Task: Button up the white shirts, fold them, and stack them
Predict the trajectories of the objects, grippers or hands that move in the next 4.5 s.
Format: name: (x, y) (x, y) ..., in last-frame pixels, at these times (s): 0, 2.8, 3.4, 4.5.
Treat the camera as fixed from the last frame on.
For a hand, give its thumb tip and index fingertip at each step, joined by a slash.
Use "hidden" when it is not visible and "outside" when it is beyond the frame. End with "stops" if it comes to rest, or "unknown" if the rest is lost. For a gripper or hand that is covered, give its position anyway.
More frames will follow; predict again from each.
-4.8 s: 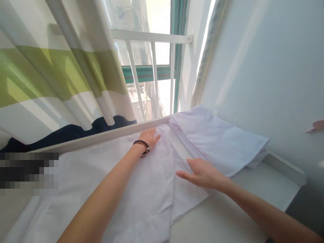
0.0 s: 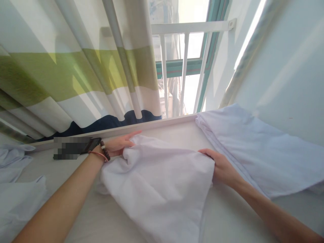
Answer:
white garment: (162, 189) (150, 159) stops
right hand: (201, 165)/(194, 159) (173, 138)/(175, 136) (186, 158)/(190, 161) (165, 188)/(163, 182)

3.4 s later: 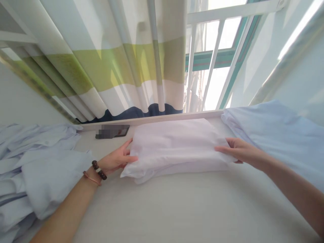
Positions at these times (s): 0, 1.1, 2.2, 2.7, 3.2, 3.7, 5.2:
white garment: (175, 147) (176, 146) (175, 148) (176, 152) (174, 154) (175, 172) (176, 174)
left hand: (139, 154)/(137, 136) (142, 182)/(140, 180) (136, 185)/(138, 187) (160, 132)/(158, 126) (155, 136)/(148, 128) (134, 166)/(131, 163) (144, 139)/(144, 133)
right hand: (214, 148)/(216, 152) (192, 172)/(190, 166) (189, 175)/(191, 178) (176, 129)/(177, 124) (192, 128)/(194, 124) (183, 138)/(189, 139) (182, 126)/(180, 127)

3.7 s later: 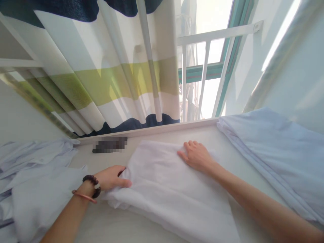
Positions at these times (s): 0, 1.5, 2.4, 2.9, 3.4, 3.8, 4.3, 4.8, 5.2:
white garment: (175, 186) (175, 188) (177, 192) (176, 199) (183, 204) (186, 194) (185, 193) (178, 186) (186, 187)
left hand: (131, 182)/(129, 178) (142, 152)/(142, 146) (143, 148)/(140, 141) (155, 155)/(153, 147) (163, 166)/(159, 154) (173, 183)/(169, 161) (166, 169)/(166, 165) (157, 147)/(153, 141) (148, 153)/(137, 151)
right hand: (181, 148)/(187, 149) (179, 136)/(177, 138) (184, 131)/(183, 134) (171, 151)/(173, 142) (175, 147)/(179, 137) (172, 147)/(177, 137) (169, 142)/(172, 135) (172, 136)/(172, 133) (179, 140)/(187, 136)

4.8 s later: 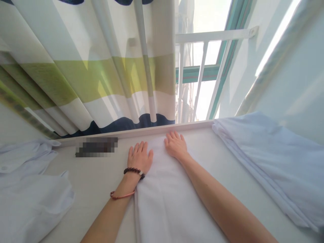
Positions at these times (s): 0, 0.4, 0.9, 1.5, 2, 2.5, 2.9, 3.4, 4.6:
white garment: (172, 192) (182, 196) (194, 204) (203, 196) (248, 179) (293, 147) (292, 146) (296, 141) (279, 151)
left hand: (150, 150)/(147, 143) (141, 156)/(129, 154) (145, 158)/(142, 148) (157, 156)/(156, 145) (192, 140)/(183, 127) (245, 125)/(220, 115) (267, 145)/(241, 137) (295, 172)/(283, 167) (263, 163)/(259, 150)
right hand: (167, 138)/(167, 134) (175, 142)/(183, 138) (188, 146)/(187, 144) (203, 153)/(199, 147) (253, 135)/(238, 126) (301, 126)/(301, 123) (313, 138)/(321, 134) (315, 187)/(284, 163) (283, 141)/(279, 131)

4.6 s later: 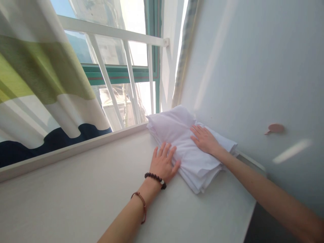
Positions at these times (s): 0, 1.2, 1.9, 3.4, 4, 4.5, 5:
white garment: (188, 145) (174, 120) (178, 122) (10, 221) stops
left hand: (179, 160)/(177, 148) (183, 154)/(180, 141) (173, 138)/(172, 130) (129, 185)/(129, 171) outside outside unknown
right hand: (192, 136)/(190, 128) (171, 120)/(171, 115) (185, 128)/(185, 120) (155, 154)/(158, 139) (68, 208)/(63, 201) (57, 219)/(49, 220) (58, 220)/(51, 221)

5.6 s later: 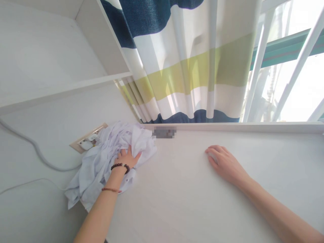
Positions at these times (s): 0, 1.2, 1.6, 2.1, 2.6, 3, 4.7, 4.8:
white garment: (134, 148) (143, 149) (153, 147) (168, 171) (169, 165) (177, 150) (212, 156) (206, 163)
left hand: (140, 152)/(131, 148) (149, 142)/(147, 138) (159, 133)/(156, 139) (160, 152)/(161, 148) (161, 153)/(162, 146) (145, 148)/(146, 147) (133, 155)/(136, 154) (141, 162)/(144, 162)
right hand: (211, 156)/(205, 154) (211, 156)/(206, 154) (210, 155)/(206, 153) (199, 170)/(196, 159) (202, 160)/(201, 163) (274, 123)/(277, 123) unknown

